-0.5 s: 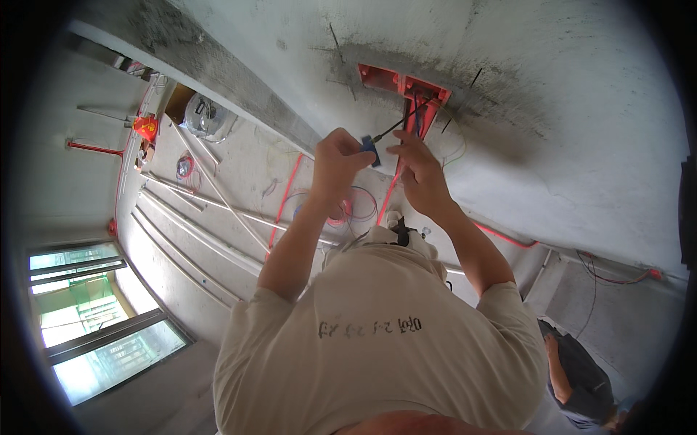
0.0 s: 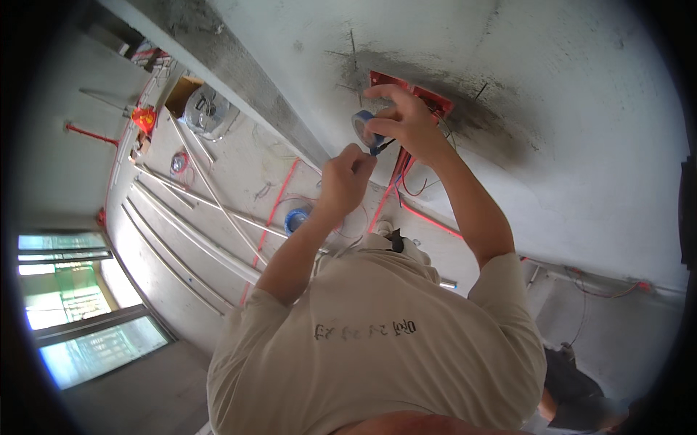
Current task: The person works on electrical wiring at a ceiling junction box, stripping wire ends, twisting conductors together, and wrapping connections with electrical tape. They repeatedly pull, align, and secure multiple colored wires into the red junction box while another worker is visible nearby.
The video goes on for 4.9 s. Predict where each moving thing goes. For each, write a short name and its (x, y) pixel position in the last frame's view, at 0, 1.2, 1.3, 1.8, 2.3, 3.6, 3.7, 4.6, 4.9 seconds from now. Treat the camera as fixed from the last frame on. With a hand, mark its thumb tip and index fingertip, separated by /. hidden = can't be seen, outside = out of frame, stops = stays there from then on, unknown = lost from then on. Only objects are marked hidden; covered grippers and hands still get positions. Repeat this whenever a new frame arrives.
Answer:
blue electrical tape roll: (367, 128) (390, 174) (376, 149) (362, 141) (369, 151) (362, 163) (371, 180) stops
bundle of red, blue and yellow wires with taped end: (381, 148) (400, 145) (393, 141) (372, 150) (378, 150) (384, 146) (379, 151) (383, 163) (379, 166)
left hand: (371, 161)/(364, 165) (378, 154)/(372, 152) (378, 157)/(367, 154) (365, 158)/(364, 157) (370, 157)/(359, 154) (354, 164)/(351, 162) (355, 166)/(351, 164) (370, 187)/(374, 175) (382, 205)/(370, 171)
right hand: (371, 130)/(369, 104) (398, 190)/(396, 173) (400, 173)/(394, 155) (364, 162)/(370, 127) (367, 134)/(359, 118) (368, 183)/(383, 169) (377, 196)/(387, 182) (374, 197)/(379, 193) (370, 193)/(370, 189)

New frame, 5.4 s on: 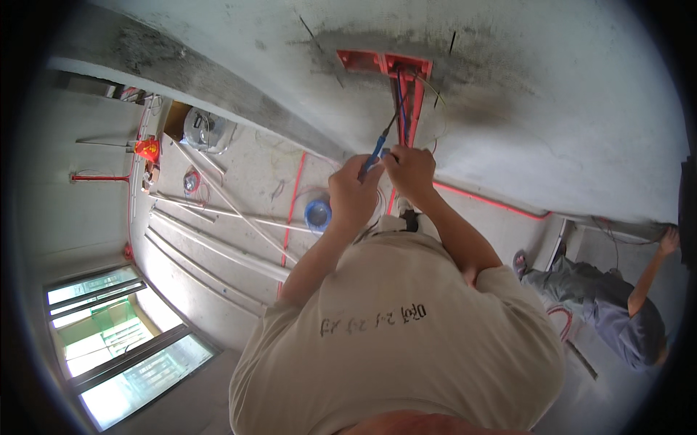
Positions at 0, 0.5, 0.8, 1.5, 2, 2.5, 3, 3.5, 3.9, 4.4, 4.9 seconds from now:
blue electrical tape roll: (386, 154) (386, 174) (338, 216) hidden hidden hidden hidden hidden hidden hidden hidden
bundle of red, blue and yellow wires with taped end: (377, 149) (374, 142) (373, 133) (345, 147) (338, 178) (379, 152) (282, 291) (200, 216) (253, 92) (243, 14) (192, 164)
left hand: (380, 173)/(372, 161) (364, 159)/(359, 148) (323, 195)/(342, 193) (333, 274)/(339, 267) (321, 270)/(321, 264) (317, 220)/(318, 213) (207, 265)/(192, 253) (161, 253)/(152, 237) (185, 229)/(193, 232) (80, 267)/(90, 271) (98, 288)/(108, 292)
right hand: (386, 162)/(393, 167) (389, 186)/(391, 185) (346, 228)/(342, 214) (337, 156)/(351, 126) (317, 213)/(332, 161) (359, 181)/(367, 96) (316, 143)/(318, 122) (245, 79)/(236, 65) outside (377, 20)/(391, 10) (413, 49)/(397, 35)

